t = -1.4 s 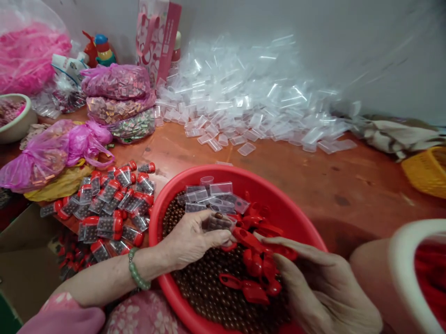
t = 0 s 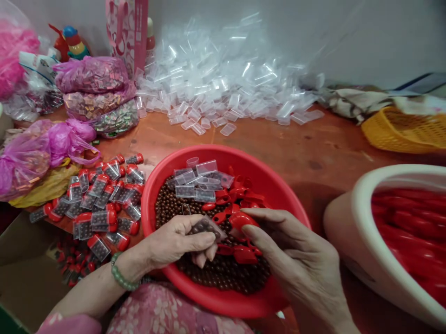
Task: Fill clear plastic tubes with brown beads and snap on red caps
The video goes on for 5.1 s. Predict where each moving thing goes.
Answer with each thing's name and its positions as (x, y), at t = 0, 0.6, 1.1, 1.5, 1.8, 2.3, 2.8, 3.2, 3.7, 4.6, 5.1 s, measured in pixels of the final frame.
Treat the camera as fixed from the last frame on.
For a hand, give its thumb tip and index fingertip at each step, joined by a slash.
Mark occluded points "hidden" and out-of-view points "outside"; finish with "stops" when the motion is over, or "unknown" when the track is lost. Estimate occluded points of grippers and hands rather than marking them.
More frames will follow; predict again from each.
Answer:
clear plastic tube with brown beads: (206, 229) (217, 247) (217, 246) (214, 239) (207, 253) (170, 255) hidden hidden hidden hidden hidden
red plastic cap: (242, 221) (235, 236) (229, 238) (221, 225) (211, 226) (177, 246) hidden hidden hidden hidden hidden
clear plastic tube with brown beads: hidden hidden hidden hidden hidden hidden hidden (188, 210) (186, 210) (190, 204) (186, 200)
left hand: (223, 240)/(224, 244) (233, 259)/(229, 261) (230, 257)/(225, 261) (234, 246)/(230, 258) (200, 207)/(232, 261) (165, 232)/(179, 252) (159, 203)/(162, 188) (189, 220)/(192, 188) (197, 222)/(206, 201) (198, 216)/(208, 208) (196, 209)/(200, 206)
right hand: (242, 226)/(240, 213) (233, 241)/(234, 232) (224, 251)/(223, 232) (209, 247)/(214, 213) (202, 253)/(201, 221) (201, 255)/(195, 222) (188, 210)/(184, 208) (195, 212)/(190, 208) (195, 215)/(190, 211) (201, 216)/(197, 204) (227, 218)/(220, 221)

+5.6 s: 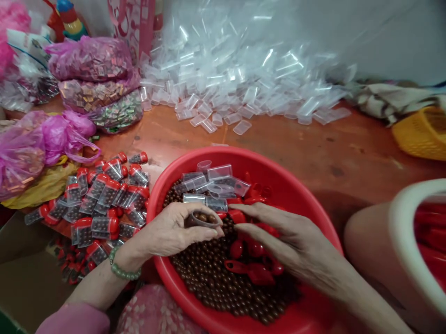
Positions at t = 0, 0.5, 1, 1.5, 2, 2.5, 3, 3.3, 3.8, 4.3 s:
clear plastic tube with brown beads: (203, 219) (194, 224) (201, 220) (202, 219) (194, 220) (188, 218) (185, 216) (185, 225) (190, 213) (186, 219)
red plastic cap: (237, 217) (201, 220) (229, 218) (228, 221) (202, 213) (195, 211) (190, 209) (185, 199) (194, 203) (192, 211)
left hand: (224, 235)/(226, 231) (220, 242)/(232, 238) (217, 236)/(221, 229) (216, 235)/(221, 229) (229, 241)/(232, 233) (212, 227)/(214, 229) (203, 220)/(213, 229) (195, 199)/(203, 217) (209, 221)/(208, 220) (210, 233)/(203, 225)
right hand: (238, 226)/(225, 211) (212, 224)/(193, 222) (241, 229)/(226, 217) (241, 234)/(226, 226) (208, 220)/(201, 216) (189, 239)/(190, 203) (183, 230)/(186, 201) (184, 239)/(186, 196) (208, 210)/(193, 198) (199, 234)/(192, 208)

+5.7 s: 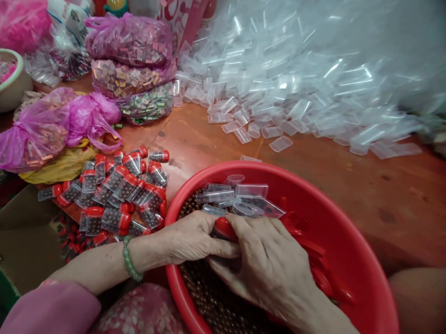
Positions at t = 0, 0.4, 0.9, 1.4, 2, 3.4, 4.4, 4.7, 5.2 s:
red plastic cap: (224, 227) (223, 224) (105, 197) hidden hidden hidden hidden hidden hidden
clear plastic tube with brown beads: hidden hidden hidden (218, 195) (208, 199) (240, 263) (248, 267) (236, 260) (237, 249)
red plastic cap: hidden hidden hidden hidden hidden hidden (323, 298) (286, 274) (298, 273)
left hand: (278, 271)/(257, 260) (270, 252)/(258, 253) (116, 201)/(112, 196) (210, 198)/(215, 197) (199, 194)/(212, 194) (242, 275)/(249, 272) (257, 285)/(256, 270) (256, 284)/(258, 273) (250, 267)/(252, 258)
right hand: (213, 243)/(220, 221) (209, 239)/(217, 215) (262, 225)/(253, 208) (220, 211)/(212, 214) (207, 228)/(204, 206) (218, 254)/(217, 261) (317, 308)/(286, 268) (288, 288)/(281, 273) (314, 296)/(296, 279)

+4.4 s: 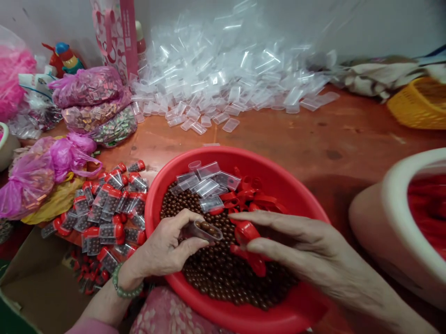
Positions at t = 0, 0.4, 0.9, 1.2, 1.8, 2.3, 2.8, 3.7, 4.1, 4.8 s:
clear plastic tube with brown beads: (203, 231) (196, 230) (195, 221) (195, 219) (189, 219) (187, 223) (178, 212) (180, 218) (186, 213) (186, 213)
red plastic cap: (245, 232) (211, 222) (214, 219) (222, 223) (195, 213) (192, 215) (203, 218) (198, 216) (197, 202) (210, 200)
left hand: (210, 242)/(211, 231) (210, 241)/(213, 233) (204, 230)/(207, 224) (202, 227)/(204, 222) (199, 228)/(200, 223) (196, 228)/(198, 227) (191, 203)/(193, 220) (180, 208)/(201, 221) (205, 230)/(202, 220) (202, 223)/(197, 215)
right hand: (240, 239)/(224, 221) (215, 232)/(206, 223) (223, 229)/(214, 223) (232, 232)/(220, 227) (207, 222)/(191, 212) (205, 224)/(188, 216) (206, 226)/(201, 207) (198, 222)/(195, 195) (201, 208)/(196, 197) (210, 199)/(213, 192)

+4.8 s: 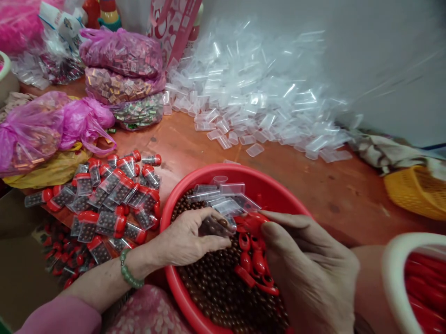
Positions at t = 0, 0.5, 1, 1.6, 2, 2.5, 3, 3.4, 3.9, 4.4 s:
red plastic cap: (252, 223) (255, 225) (263, 226) (261, 227) (255, 227) (242, 224) (223, 223) (224, 222) (223, 221) (222, 224)
left hand: (235, 245)/(231, 235) (238, 245)/(239, 241) (239, 240)/(236, 237) (235, 245)/(231, 243) (235, 247)/(237, 243) (235, 245)/(230, 237) (253, 262)/(258, 246) (237, 254)/(255, 240) (229, 253)/(257, 239) (235, 254)/(255, 245)
right hand: (256, 223)/(257, 215) (261, 228)/(267, 219) (264, 228)/(270, 220) (260, 230)/(268, 219) (250, 231)/(261, 221) (245, 230)/(244, 225) (223, 229)/(225, 222) (227, 227)/(230, 222) (220, 226)/(228, 219) (204, 248)/(224, 221)

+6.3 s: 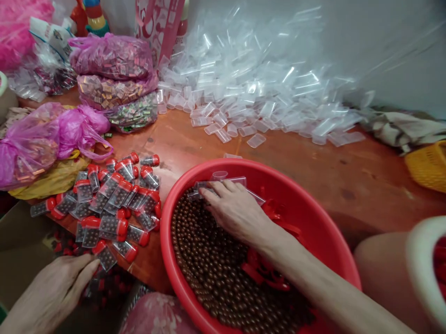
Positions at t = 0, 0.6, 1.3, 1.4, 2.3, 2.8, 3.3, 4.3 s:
clear plastic tube with brown beads: hidden (209, 208) (214, 221) (220, 223) hidden hidden hidden (223, 247)
clear plastic tube: (202, 188) (224, 221) (235, 234) (239, 237) hidden hidden hidden hidden
right hand: (211, 200)/(201, 192) (212, 227)/(207, 224) (237, 242)/(219, 226) (234, 240)/(221, 229) (223, 244)/(209, 244) (209, 254)/(195, 252) (234, 287)/(207, 273) (201, 241)/(193, 232)

